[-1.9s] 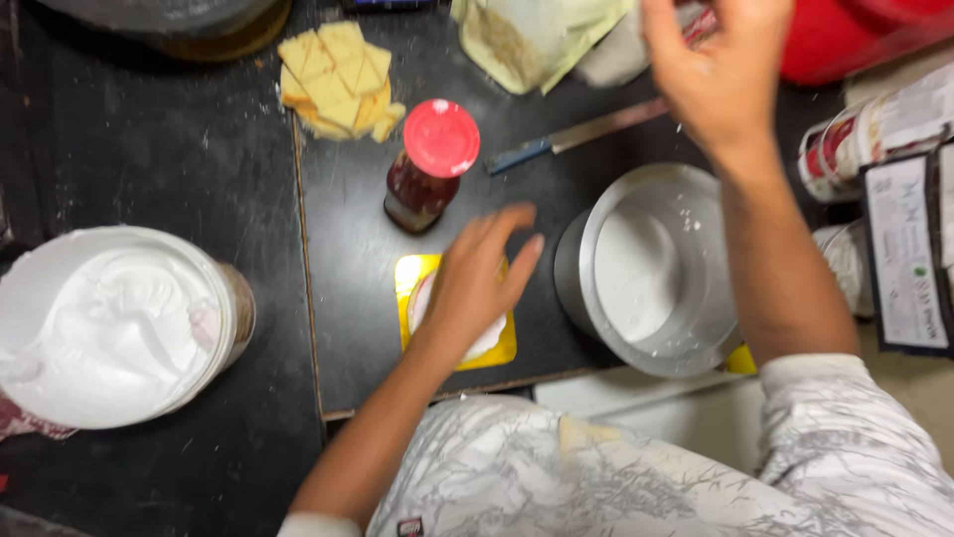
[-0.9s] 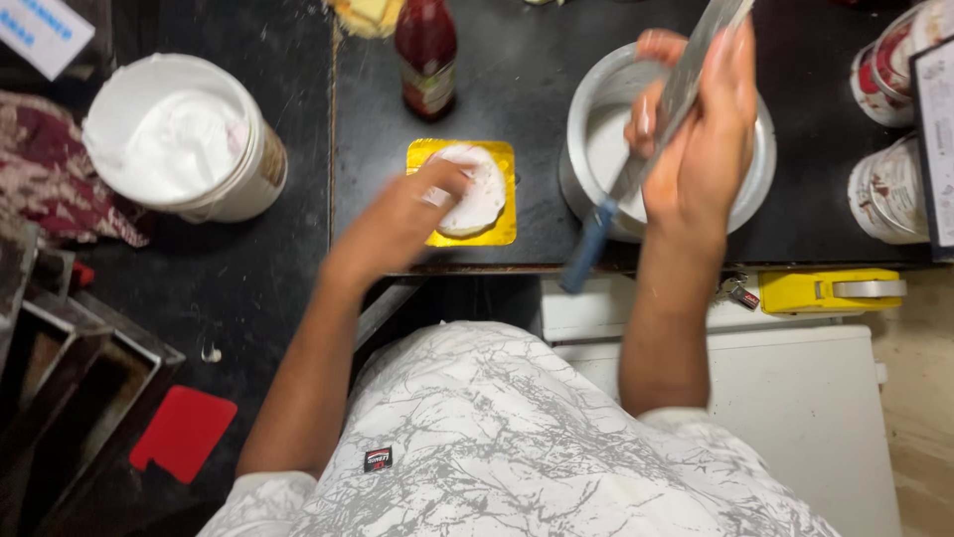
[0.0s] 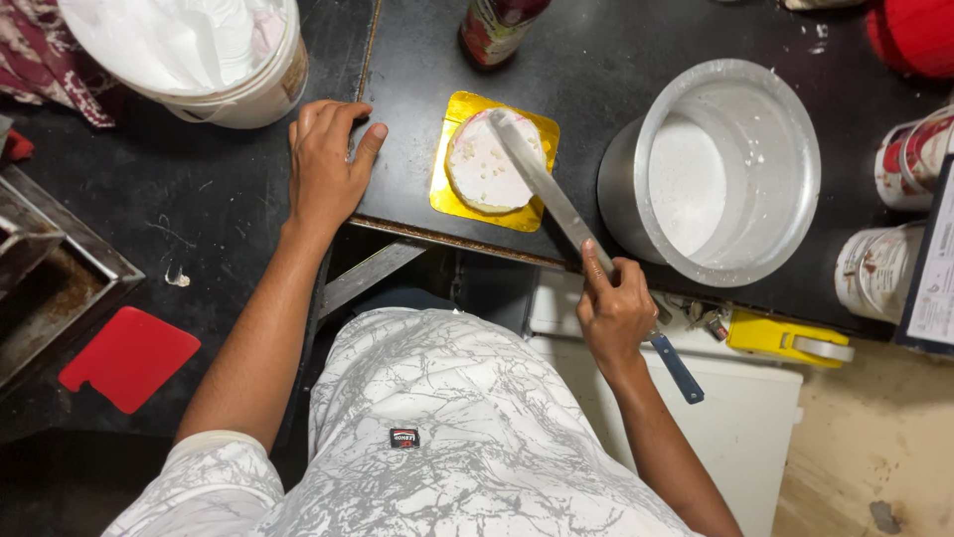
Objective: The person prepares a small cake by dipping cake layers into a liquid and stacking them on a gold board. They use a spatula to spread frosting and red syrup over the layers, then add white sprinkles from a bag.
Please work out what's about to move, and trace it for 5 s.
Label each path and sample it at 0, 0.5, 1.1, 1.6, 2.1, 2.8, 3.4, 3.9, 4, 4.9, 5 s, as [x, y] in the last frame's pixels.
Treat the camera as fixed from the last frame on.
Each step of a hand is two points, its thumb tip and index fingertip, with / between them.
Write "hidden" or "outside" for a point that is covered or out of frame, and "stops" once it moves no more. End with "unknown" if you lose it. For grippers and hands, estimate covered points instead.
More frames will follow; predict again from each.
long metal spatula with blue handle: [592, 254] [553, 273] [564, 301] [572, 306] [575, 305] [552, 279] [570, 269] [576, 289] [575, 279] [558, 271] [559, 294]
right hand: [593, 279]/[584, 244] [555, 294]/[556, 266] [568, 326]/[570, 298] [569, 326]/[573, 297] [563, 324]/[571, 298] [548, 309]/[554, 282] [560, 292]/[565, 261] [573, 307]/[578, 279] [564, 298]/[572, 270] [554, 293]/[565, 265] [551, 300]/[556, 270]

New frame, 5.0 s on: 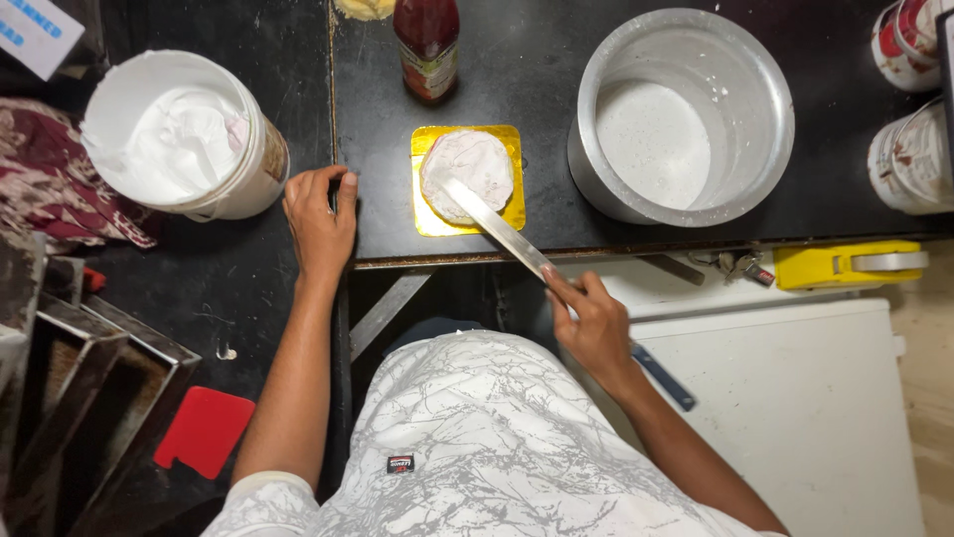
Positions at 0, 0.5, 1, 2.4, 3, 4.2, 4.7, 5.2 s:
long metal spatula with blue handle: [563, 288] [579, 276] [668, 212] [546, 163] [532, 158] stops
red syrup bottle with red cap: [428, 48] [428, 48] [428, 48] outside stops
left hand: [356, 177]/[346, 173] [355, 174]/[345, 168] [355, 38]/[343, 36] [311, 17]/[209, 9] outside outside outside outside
right hand: [553, 294]/[549, 265] [572, 291]/[562, 257] [672, 242]/[675, 213] [546, 201]/[555, 180] [422, 2]/outside outside [408, 7]/outside outside

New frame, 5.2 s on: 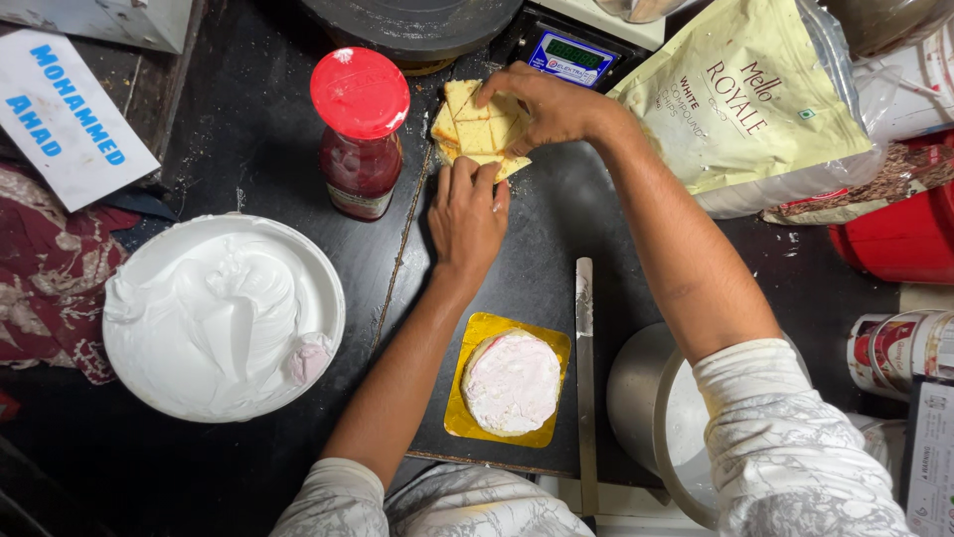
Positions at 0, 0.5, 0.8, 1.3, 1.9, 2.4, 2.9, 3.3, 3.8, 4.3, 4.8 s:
aluminium pot: [678, 418] [678, 418] [678, 418] [678, 418] [678, 418] [678, 418] [678, 418] [757, 388] [792, 449] [784, 446] [739, 397]
bunch of yellow sponge cake pieces: [501, 119] [500, 129] [503, 131] [511, 135] [511, 137] [514, 135] [603, 140] [775, 354] [672, 411] [663, 393] [727, 413]
right hand: [514, 160]/[479, 102] [518, 169]/[486, 121] [521, 169]/[493, 123] [524, 171]/[494, 127] [526, 169]/[491, 124] [529, 170]/[493, 122] [612, 185]/[601, 133] [785, 403]/[787, 352] [675, 447]/[678, 404] [653, 425]/[651, 413] [759, 447]/[746, 399]

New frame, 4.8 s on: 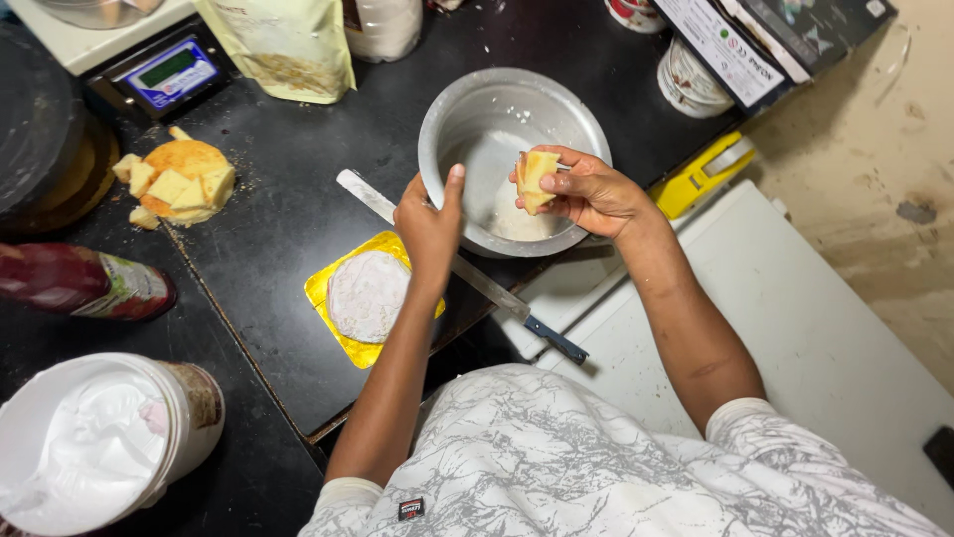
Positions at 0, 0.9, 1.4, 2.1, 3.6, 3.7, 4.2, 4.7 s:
bunch of yellow sponge cake pieces: [537, 179] [522, 143] [531, 135] [381, 284] [366, 261] stops
bunch of yellow sponge cake pieces: [153, 182] [153, 182] [153, 182] [153, 182] [153, 182] [126, 183] [140, 170] [142, 168]
left hand: [458, 166]/[447, 175] [507, 140]/[530, 139] [490, 108]/[483, 117] [362, 291]/[331, 259] [177, 214]/[108, 218] [176, 215]/[104, 211] [92, 162]/[102, 174] [135, 171]/[125, 166]
right hand: [547, 180]/[526, 157] [530, 174]/[510, 152] [530, 168]/[512, 128] [407, 307]/[363, 285] [141, 130]/[118, 128] [147, 129]/[114, 133] [158, 150]/[133, 155] [146, 147]/[101, 139]

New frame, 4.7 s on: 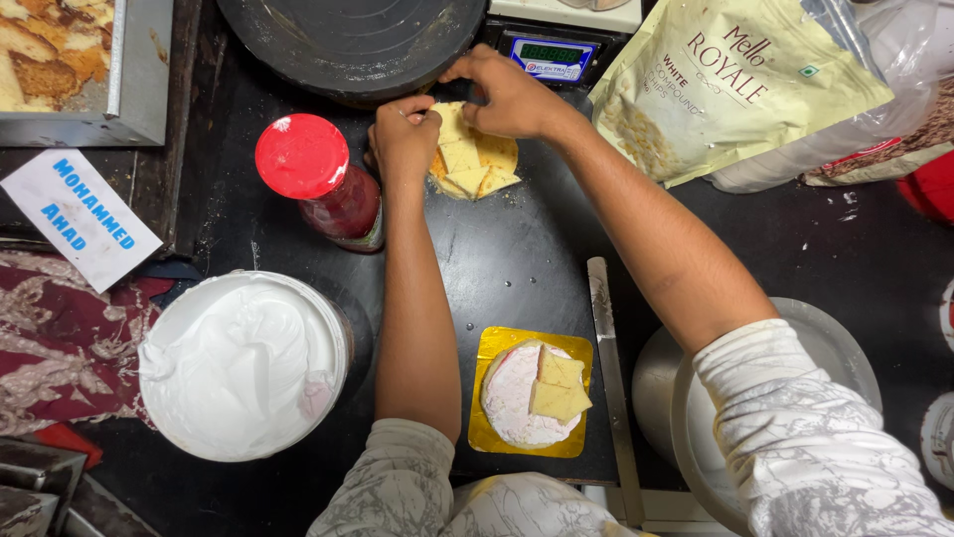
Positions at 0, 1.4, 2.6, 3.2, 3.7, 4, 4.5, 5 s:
aluminium pot: [753, 406] [753, 406] [753, 406] [811, 429] [823, 439] [817, 445] [754, 396] [754, 396]
bunch of yellow sponge cake pieces: [455, 134] [449, 149] [837, 304] [732, 404] [707, 410] [707, 425] [765, 392] [793, 396]
left hand: [433, 115]/[426, 99] [436, 179]/[382, 126] [713, 355]/[672, 341] [798, 443]/[768, 388] [809, 469]/[757, 458] [805, 460]/[762, 434] [778, 397]/[729, 347] [807, 396]/[801, 393]
right hand: [466, 109]/[441, 74] [456, 185]/[423, 130] [854, 379]/[854, 344] [729, 440]/[746, 406] [717, 435]/[729, 434] [715, 445]/[722, 418] [806, 428]/[784, 385] [787, 422]/[795, 395]

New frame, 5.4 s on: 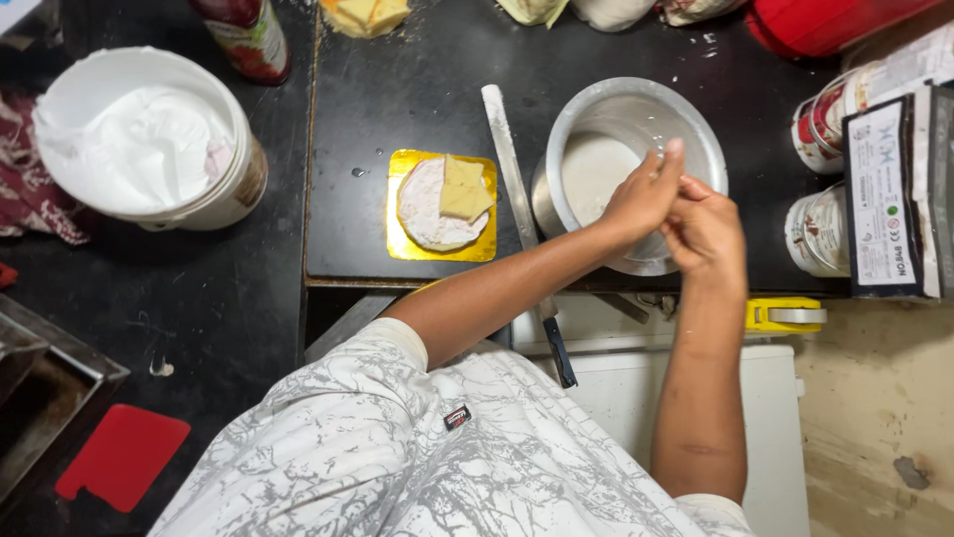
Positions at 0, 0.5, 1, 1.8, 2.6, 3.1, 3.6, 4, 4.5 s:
aluminium pot: [630, 175] [630, 175] [630, 175] [630, 175] [630, 175] [630, 175] [630, 175] [630, 175] [608, 175]
bunch of yellow sponge cake pieces: [669, 198] [423, 178] [411, 185] [425, 209] [415, 201] [406, 198] [392, 180] stops
bunch of yellow sponge cake pieces: [370, 12] [370, 12] [370, 12] [370, 12] [370, 12] [370, 12] [370, 12] [328, 2] [611, 167]
left hand: [668, 147]/[665, 160] [355, 136]/[386, 136] [375, 176]/[386, 165] [413, 191]/[406, 169] [402, 231]/[391, 166] [393, 231]/[381, 153] [341, 183]/[326, 132] [341, 178]/[326, 126] [550, 159]/[511, 149]
right hand: [657, 197]/[656, 170] [401, 181]/[403, 146] [394, 205]/[394, 161] [455, 211]/[469, 170] [472, 225]/[481, 189] [466, 217]/[466, 187] outside [346, 10]/outside [597, 170]/[592, 119]

